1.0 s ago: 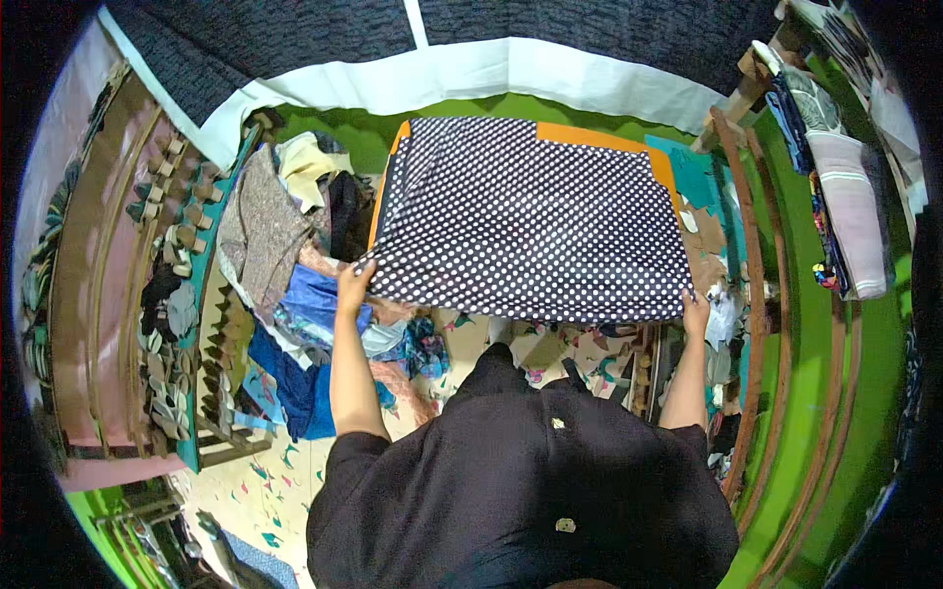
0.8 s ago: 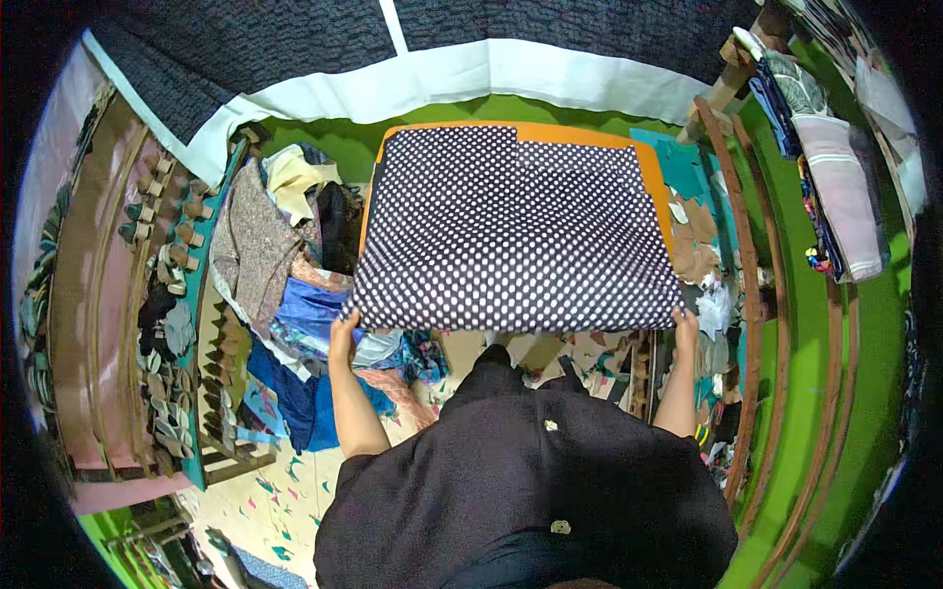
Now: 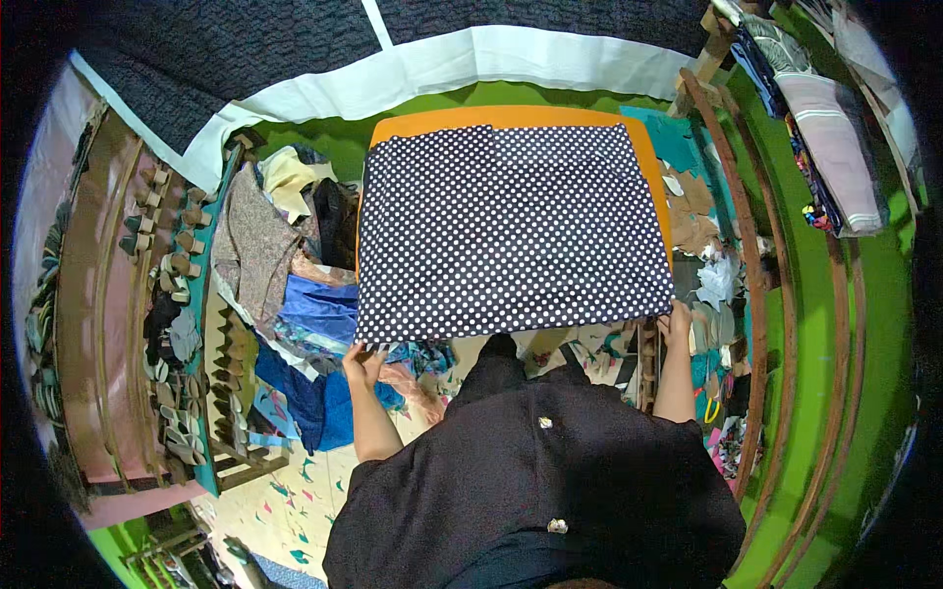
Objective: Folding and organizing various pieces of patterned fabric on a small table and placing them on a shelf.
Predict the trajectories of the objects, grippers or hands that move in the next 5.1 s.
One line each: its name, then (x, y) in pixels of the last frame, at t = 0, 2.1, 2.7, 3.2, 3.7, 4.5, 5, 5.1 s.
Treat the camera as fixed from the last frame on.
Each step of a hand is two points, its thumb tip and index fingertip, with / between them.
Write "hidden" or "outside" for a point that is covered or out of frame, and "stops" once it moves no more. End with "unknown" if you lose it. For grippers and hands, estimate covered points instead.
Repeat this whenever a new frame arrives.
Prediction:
black fabric with white polka dots: (513, 233) (502, 226) (499, 213) (502, 227) (497, 132) (518, 198) (519, 209) (519, 209)
left hand: (359, 344)/(364, 333) (356, 188)/(355, 192) (413, 187)/(415, 168) (404, 204)/(412, 193) (370, 139)/(370, 126) (405, 224)/(398, 208) (535, 227)/(524, 198) (535, 227)/(524, 196)
right hand: (673, 300)/(669, 300) (650, 183)/(654, 183) (609, 171)/(610, 147) (624, 193)/(617, 183) (650, 136)/(636, 121) (650, 267)/(668, 265) (649, 235)/(640, 236) (650, 236)/(641, 229)

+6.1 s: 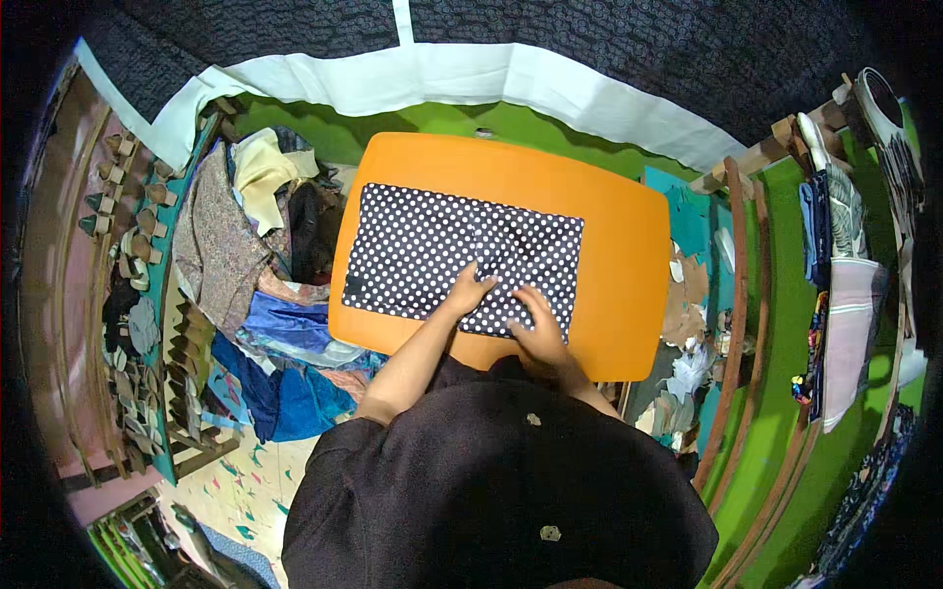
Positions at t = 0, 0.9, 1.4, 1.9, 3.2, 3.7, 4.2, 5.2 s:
black fabric with white polka dots: (464, 261) (479, 263) (491, 260) (452, 270) (615, 278) hidden (896, 402) (874, 366)
left hand: (497, 281)/(492, 270) (511, 289)/(507, 257) (461, 240)/(495, 252) (415, 263)/(405, 257) (530, 206)/(530, 193) (901, 253)/(906, 220) (885, 294)/(900, 308) (870, 319)/(896, 292)
right hand: (511, 325)/(516, 295) (582, 293)/(584, 281) (518, 290)/(534, 257) (507, 286)/(516, 265) (628, 310)/(641, 284) unknown

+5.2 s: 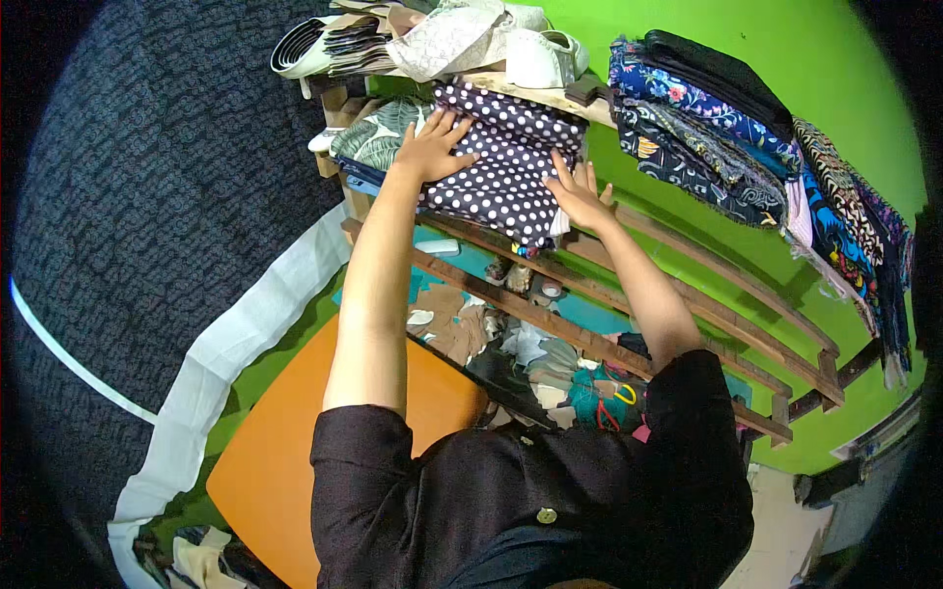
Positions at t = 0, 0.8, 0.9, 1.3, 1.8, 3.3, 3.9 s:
shiny mauve-silver patterned fabric: (183, 586) (183, 586) (183, 586) (183, 586) (183, 586) outside hidden
left hand: (476, 158)/(468, 116) (473, 218)/(485, 187) (483, 205)/(497, 176) (483, 236)/(485, 199) (419, 379)/(412, 360) outside outside
right hand: (546, 183)/(557, 155) (556, 133)/(568, 129) (565, 130)/(576, 119) (520, 175)/(516, 148) (467, 345)/(437, 312) outside outside

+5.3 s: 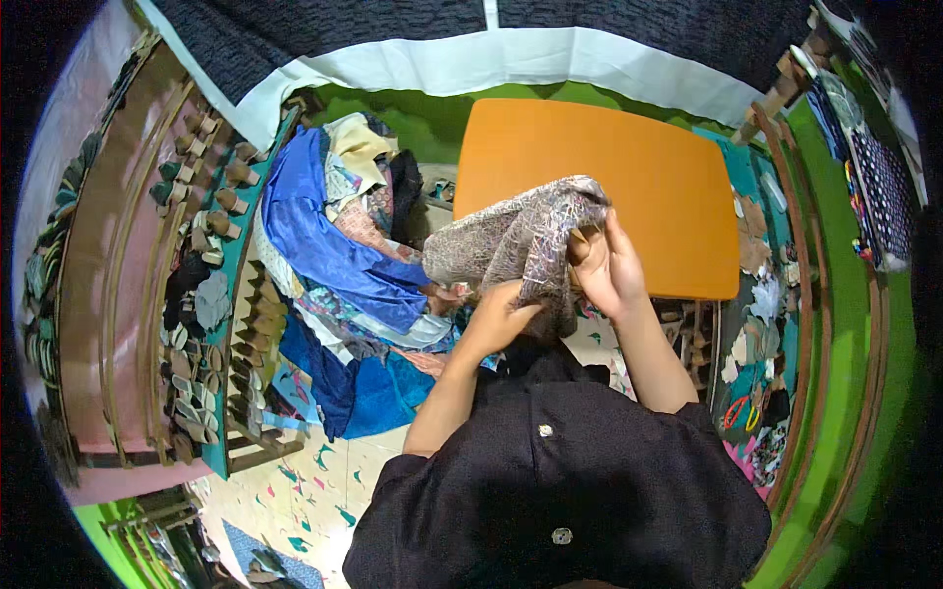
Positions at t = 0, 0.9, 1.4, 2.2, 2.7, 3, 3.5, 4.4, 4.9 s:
shiny mauve-silver patterned fabric: (523, 243) (824, 328) (850, 411) (868, 427) (871, 411) (870, 403) (765, 305) (697, 101) (721, 76)
left hand: (554, 318)/(549, 293) (606, 262)/(605, 277) (658, 309)/(635, 315) (637, 277)/(640, 269) (599, 261)/(610, 243) (597, 288)/(611, 256) (569, 221)/(564, 208) (563, 106)/(554, 97) (605, 182)/(606, 170)
right hand: (622, 215)/(592, 212) (668, 290)/(660, 288) (712, 327)/(712, 318) (784, 353)/(796, 341) (842, 328)/(849, 321) (845, 310)/(851, 296) (777, 213)/(762, 208) (735, 176)/(738, 164) (745, 155)/(737, 159)

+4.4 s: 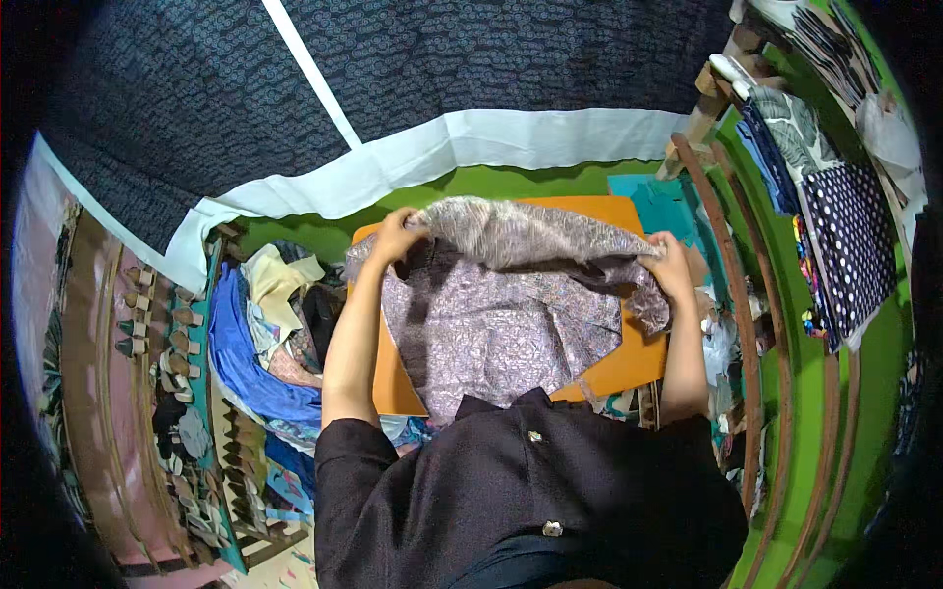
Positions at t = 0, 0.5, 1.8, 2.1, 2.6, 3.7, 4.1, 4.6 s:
shiny mauve-silver patterned fabric: (508, 294) (525, 303) (486, 255) (504, 270) (498, 294) (492, 299) (487, 311) (480, 315)
left hand: (430, 232)/(422, 219) (475, 325)/(478, 306) (223, 226)/(229, 219) (286, 228)/(294, 222) (449, 299)/(462, 308) (468, 340)/(461, 326) (438, 396)/(434, 386) (367, 357)/(362, 358)
right hand: (643, 261)/(648, 244) (653, 236)/(644, 243) (707, 117)/(701, 106) (684, 158)/(684, 146) (542, 309)/(519, 284) (481, 315)/(496, 330) (507, 293)/(512, 286) (557, 247)/(544, 218)

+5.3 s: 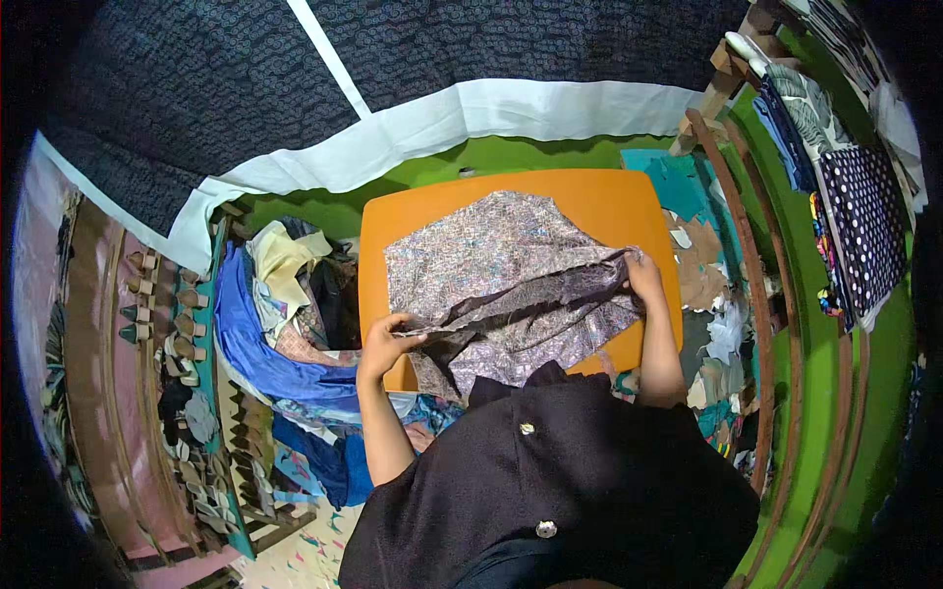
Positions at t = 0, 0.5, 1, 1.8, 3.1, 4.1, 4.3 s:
shiny mauve-silver patterned fabric: (508, 287) (510, 316) (549, 392) (577, 555) (509, 262) (503, 297) (506, 303)
left hand: (423, 340)/(419, 326) (376, 352)/(377, 338) (424, 472)/(419, 463) (384, 516)/(372, 510) (427, 144)/(377, 109) (563, 394)/(556, 374) (488, 389)/(471, 390)
right hand: (625, 259)/(625, 254) (642, 318)/(642, 292) (666, 434)/(668, 418) (742, 473)/(760, 455) (602, 160)/(640, 124) (536, 357)/(533, 338) (588, 339)/(587, 324)

